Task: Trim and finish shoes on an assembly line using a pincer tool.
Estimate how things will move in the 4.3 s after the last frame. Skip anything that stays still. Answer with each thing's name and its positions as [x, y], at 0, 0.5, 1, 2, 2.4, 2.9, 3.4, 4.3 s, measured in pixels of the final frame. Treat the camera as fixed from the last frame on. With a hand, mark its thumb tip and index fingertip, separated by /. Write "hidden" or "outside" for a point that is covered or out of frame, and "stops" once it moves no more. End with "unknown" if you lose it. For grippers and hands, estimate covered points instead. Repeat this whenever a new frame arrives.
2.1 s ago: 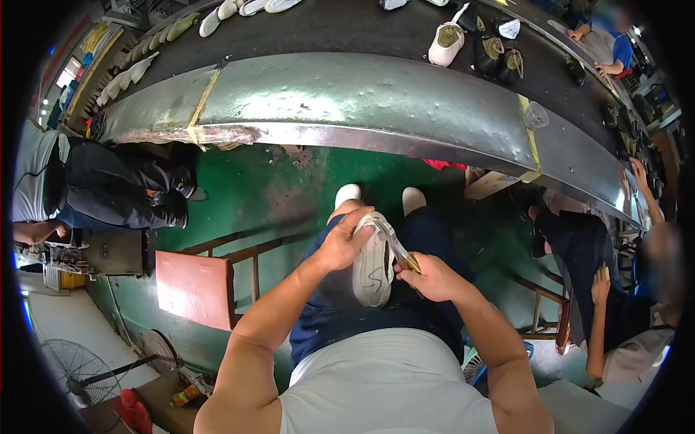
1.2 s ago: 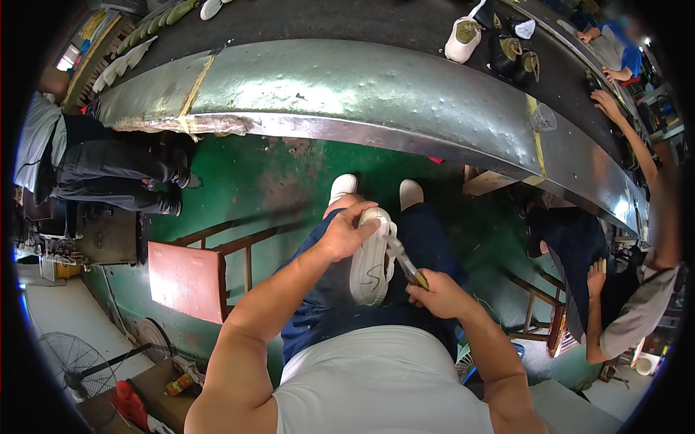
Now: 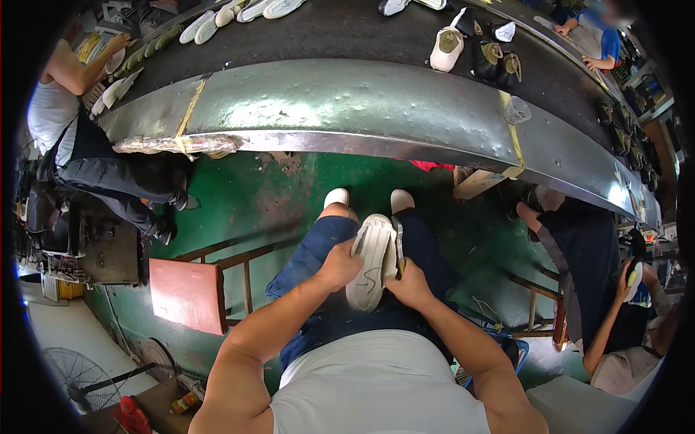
metal pincer tool: [400, 250] [409, 247] [405, 284] [389, 272] [388, 275] [405, 248] [401, 239] [401, 271]
white loafer on a green last: [370, 263] [380, 264] [390, 264] [385, 264] [383, 253] stops
left hand: [357, 259]/[366, 243] [366, 272]/[378, 260] [381, 288]/[373, 251] [373, 260]/[391, 256] [356, 245]/[366, 249] [377, 259]/[376, 234] [377, 269]/[371, 247] [378, 292]/[365, 252]
right hand: [386, 276]/[395, 266] [396, 278]/[405, 265] [423, 298]/[422, 276] [408, 292]/[418, 286] [394, 297]/[403, 288] [414, 266]/[421, 261] [406, 248]/[418, 252] [404, 290]/[406, 284]

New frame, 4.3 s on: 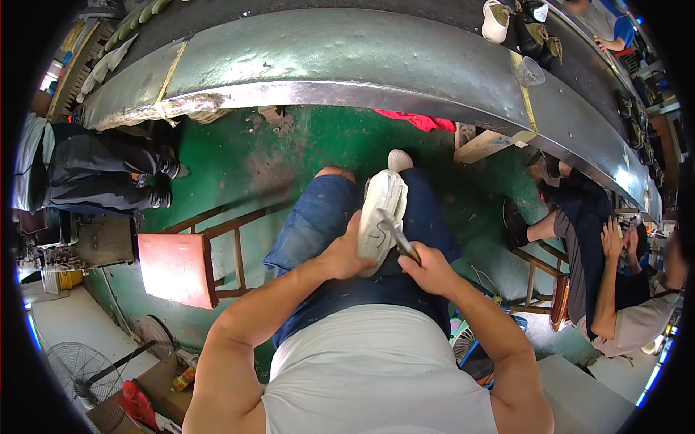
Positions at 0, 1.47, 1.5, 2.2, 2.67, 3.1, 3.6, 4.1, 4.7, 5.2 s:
metal pincer tool: [399, 238] [408, 231] [408, 229] [396, 233] [406, 242] [429, 207] [431, 220] [397, 253] [404, 280] [419, 254]
left hand: [373, 261]/[360, 216] [373, 213]/[366, 219] [374, 213]/[367, 220] [376, 202]/[382, 199] [390, 208]/[391, 205] [402, 212]/[394, 209] [403, 216]/[398, 210] [398, 216]/[393, 211] [390, 238]/[377, 203] [383, 265]/[361, 214]
right hand: [402, 259]/[404, 252] [419, 256]/[421, 252] [420, 257]/[421, 254] [394, 252]/[403, 252] [402, 254]/[399, 265] [433, 217]/[432, 234] [432, 238]/[440, 247] [414, 269]/[416, 253] [420, 292]/[427, 286] [424, 286]/[433, 286]

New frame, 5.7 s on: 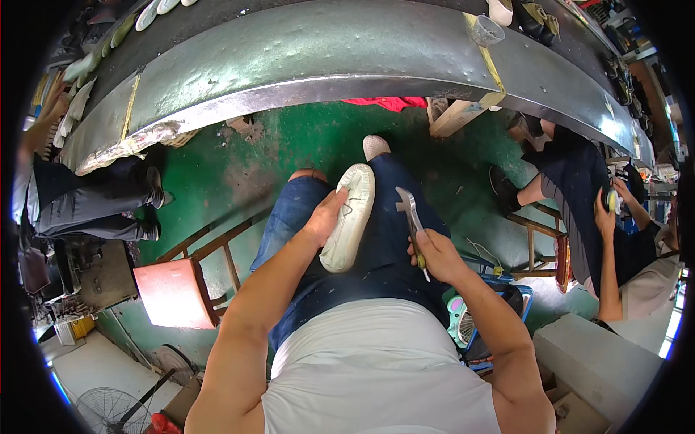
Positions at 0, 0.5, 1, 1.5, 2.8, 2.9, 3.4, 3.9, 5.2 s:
metal pincer tool: [414, 222] [395, 193] [414, 209] [411, 206] [449, 140] [446, 141] [430, 185] [414, 204] [435, 73]
white loafer on a green last: [349, 218] [353, 219] [344, 177] [328, 137] [372, 111] [378, 118] outside outside outside
left hand: [347, 187]/[359, 193] [346, 189]/[354, 194] [308, 143]/[357, 138] [286, 120]/[345, 121] [380, 148]/[338, 102] [385, 155]/[346, 107] outside outside outside/[177, 7]
right hand: [416, 232]/[410, 245] [395, 214]/[399, 229] [419, 213]/[409, 230] [416, 209]/[406, 226] [412, 190]/[424, 166] [413, 181]/[420, 166] [423, 206]/[419, 210] [409, 225]/[410, 233] [447, 81]/[443, 51]

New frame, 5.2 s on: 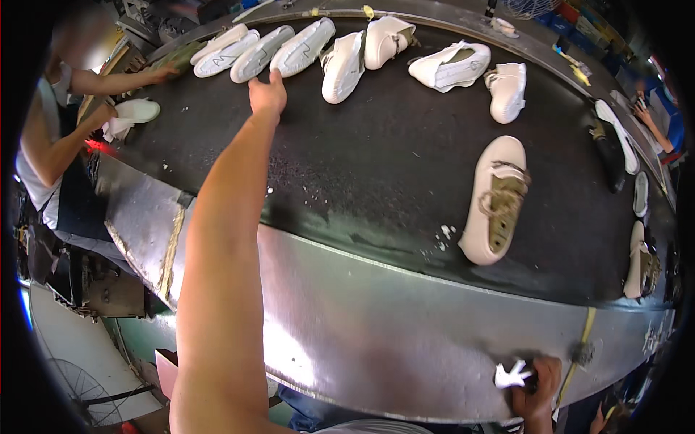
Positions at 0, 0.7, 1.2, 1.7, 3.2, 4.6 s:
metal pincer tool: [515, 376] [513, 387] [498, 340] outside outside outside
white loafer marked 2: [302, 48] [290, 53] [250, 207] [278, 334] outside outside
white loafer marked 2: [261, 54] [261, 52] [223, 161] [217, 269] [223, 287] [223, 287]
left hand: [277, 69]/[254, 80] [270, 68]/[251, 75] [230, 206]/[209, 202] [290, 305]/[256, 248] outside outside/[393, 420]
right hand: [519, 383]/[536, 363] [511, 387]/[529, 367] [499, 358]/[521, 341] outside outside outside

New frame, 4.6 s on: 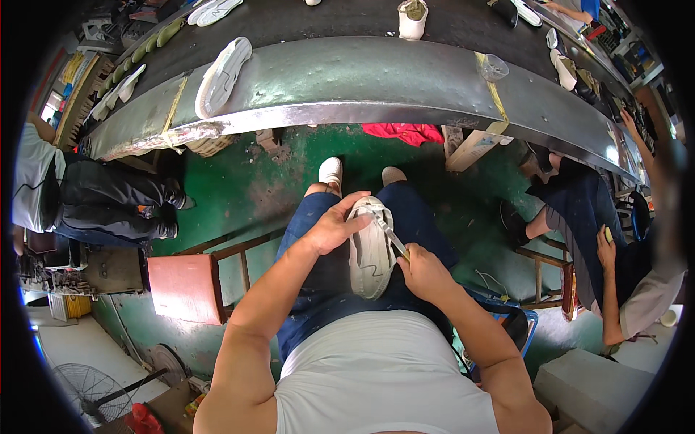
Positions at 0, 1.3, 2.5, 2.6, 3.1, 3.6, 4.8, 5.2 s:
metal pincer tool: [393, 238] [408, 261] [397, 246] [403, 248] [406, 231] [398, 258] [407, 261] [411, 246]
white loafer marked 2: [370, 250] [378, 246] [383, 239] [384, 239] [388, 239] [385, 246] [385, 247] [388, 251]
left hand: [367, 212]/[371, 196] [365, 261]/[376, 236] [367, 246]/[363, 227] [372, 250]/[368, 227] [384, 256]/[392, 230] [375, 272]/[358, 242] [368, 245]/[367, 249] [375, 231]/[376, 228]
right hand: [400, 260]/[407, 252] [416, 279]/[419, 267] [412, 266]/[414, 243] [415, 265]/[418, 247] [409, 244]/[420, 243] [406, 274]/[416, 272] [420, 280]/[417, 258] [425, 266]/[436, 265]

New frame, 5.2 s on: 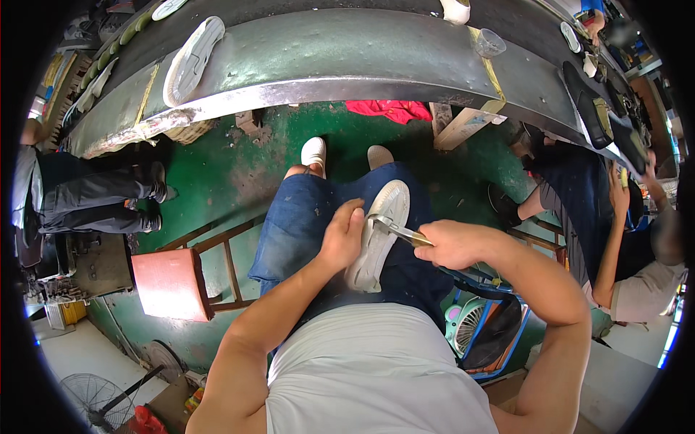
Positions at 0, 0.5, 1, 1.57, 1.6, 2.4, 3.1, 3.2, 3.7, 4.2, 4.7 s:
metal pincer tool: [402, 232] [382, 237] [389, 239] [397, 238] [401, 238] [413, 241] [385, 255] [381, 253] [386, 257] [389, 267] [390, 280]
white loafer marked 2: [377, 237] [365, 228] [366, 231] [367, 233] [366, 232] [368, 231] [372, 234] [373, 233] [367, 232] [373, 231] [373, 230]
left hand: [363, 216]/[364, 212] [357, 210]/[363, 200] [364, 213]/[366, 199] [371, 209]/[373, 203] [372, 209]/[373, 204] [380, 218]/[381, 215] [382, 220]/[379, 216] [384, 220]/[378, 216] [370, 232]/[366, 212] [377, 240]/[362, 206] [374, 244]/[357, 207]
right hand: [417, 254]/[428, 252] [384, 255]/[389, 249] [388, 256]/[385, 264] [400, 254]/[393, 263] [405, 255]/[396, 264] [422, 261]/[426, 260] [416, 269]/[416, 257] [411, 272]/[410, 262] [397, 261]/[400, 254] [412, 278]/[411, 268] [416, 289]/[416, 281]

